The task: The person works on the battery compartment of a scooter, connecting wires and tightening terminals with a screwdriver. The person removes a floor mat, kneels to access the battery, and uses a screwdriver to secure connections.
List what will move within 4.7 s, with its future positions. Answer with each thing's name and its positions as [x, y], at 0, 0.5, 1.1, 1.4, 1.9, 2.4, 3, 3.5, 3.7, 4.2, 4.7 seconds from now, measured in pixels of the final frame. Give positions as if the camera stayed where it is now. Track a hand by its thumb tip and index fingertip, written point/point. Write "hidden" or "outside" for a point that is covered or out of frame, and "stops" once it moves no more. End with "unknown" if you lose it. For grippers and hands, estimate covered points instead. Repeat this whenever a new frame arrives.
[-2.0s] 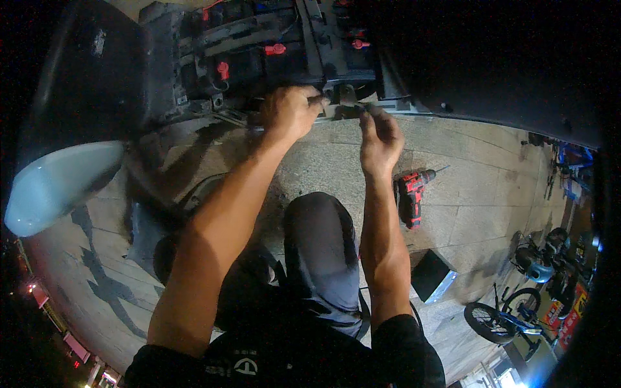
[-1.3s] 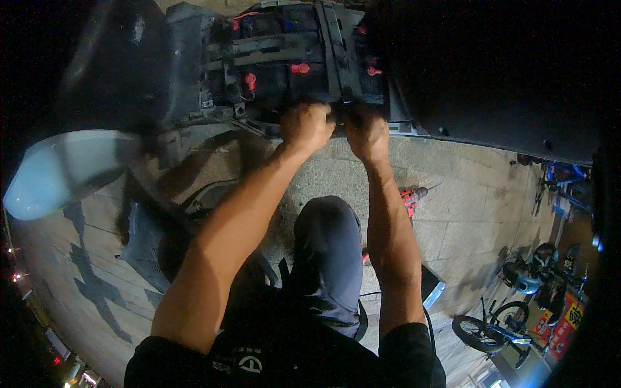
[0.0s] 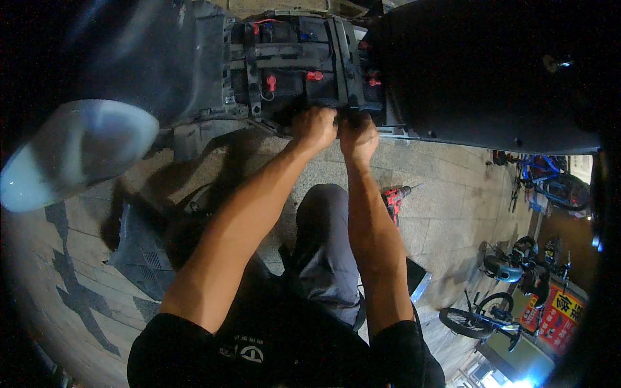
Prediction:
left hand: [334, 123]/[330, 121] [334, 121]/[331, 118] [336, 122]/[334, 120] [338, 123]/[335, 121] [341, 126]/[336, 121] [338, 128]/[336, 119] [338, 123]/[335, 121] [337, 122]/[333, 118] [341, 116]/[343, 107] [342, 102]/[351, 91] [345, 102]/[353, 90]

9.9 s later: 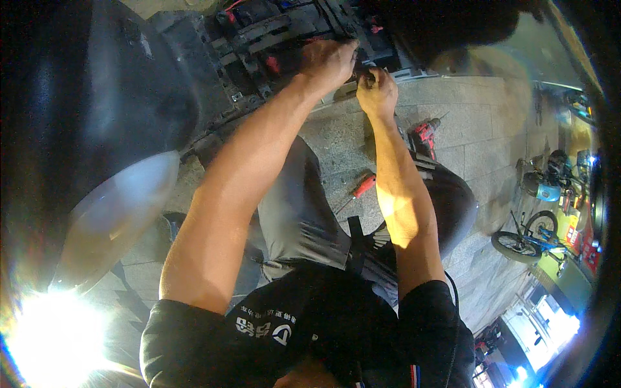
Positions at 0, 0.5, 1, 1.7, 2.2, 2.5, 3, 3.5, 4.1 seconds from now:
small metal bolt: [369, 80] [366, 74] [364, 81] [309, 149] hidden hidden hidden hidden hidden
left hand: [354, 55]/[356, 45] [351, 52]/[352, 46] [351, 55]/[353, 43] [281, 123]/[303, 136] [274, 96]/[277, 107] [274, 98]/[283, 114] [267, 101]/[284, 117] [266, 101]/[276, 106] [277, 108]/[282, 109]
right hand: [363, 74]/[368, 71] [359, 73]/[366, 68] [357, 72]/[364, 68] [300, 146]/[296, 135] [298, 83]/[297, 80] [298, 92]/[296, 84] [285, 106]/[276, 95] [287, 98]/[285, 88] [278, 97]/[272, 87]

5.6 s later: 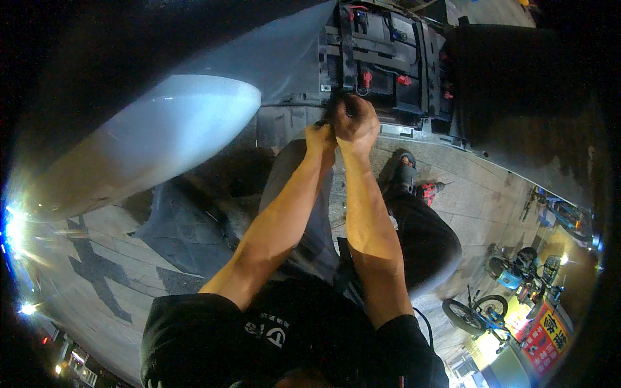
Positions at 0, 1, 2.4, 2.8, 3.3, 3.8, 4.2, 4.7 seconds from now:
left hand: [339, 126]/[341, 129] [357, 128]/[362, 128] [355, 124]/[357, 134] stops

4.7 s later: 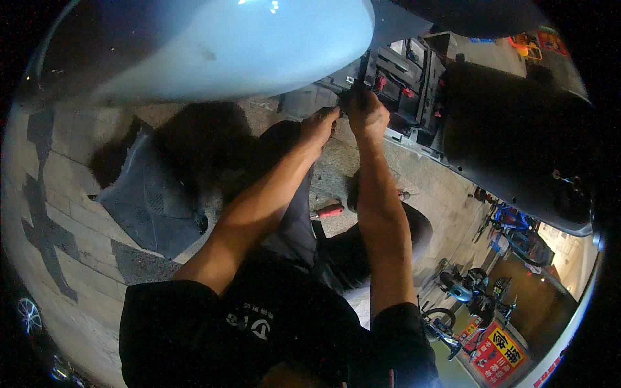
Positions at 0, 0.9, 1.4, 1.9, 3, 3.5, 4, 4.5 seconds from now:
left hand: [337, 108]/[338, 117] [328, 108]/[335, 113] [343, 108]/[343, 120] [348, 108]/[343, 107] [350, 109]/[343, 118] [331, 116]/[359, 124] [338, 115]/[369, 120] [335, 115]/[356, 118]
right hand: [352, 96]/[359, 95] [352, 98]/[360, 96] [356, 100]/[362, 97] [356, 99]/[360, 98] [355, 95]/[361, 94] [356, 149]/[361, 138] [352, 158]/[359, 145] [379, 126]/[381, 122]

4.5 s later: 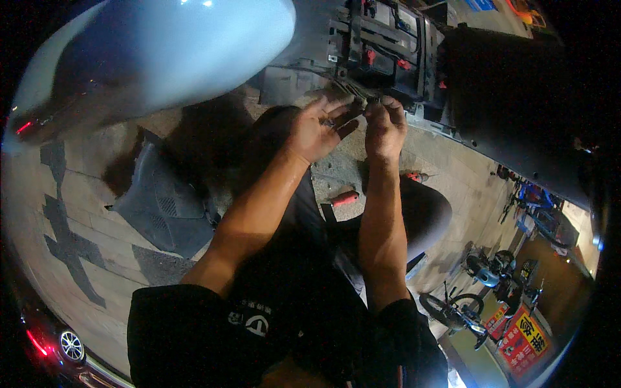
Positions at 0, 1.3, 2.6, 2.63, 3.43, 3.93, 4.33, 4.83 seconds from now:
left hand: [325, 98]/[348, 97] [337, 82]/[328, 98] [335, 82]/[326, 87] [334, 81]/[324, 86] [363, 69]/[384, 87] [438, 38]/[427, 39] [418, 38]/[420, 23] [424, 51]/[419, 24]
right hand: [374, 104]/[377, 99] [342, 73]/[350, 77] [342, 73]/[349, 73] [341, 72]/[349, 72] [375, 115]/[373, 100] [469, 27]/[462, 22] [438, 12]/[436, 11] [431, 23]/[425, 23]

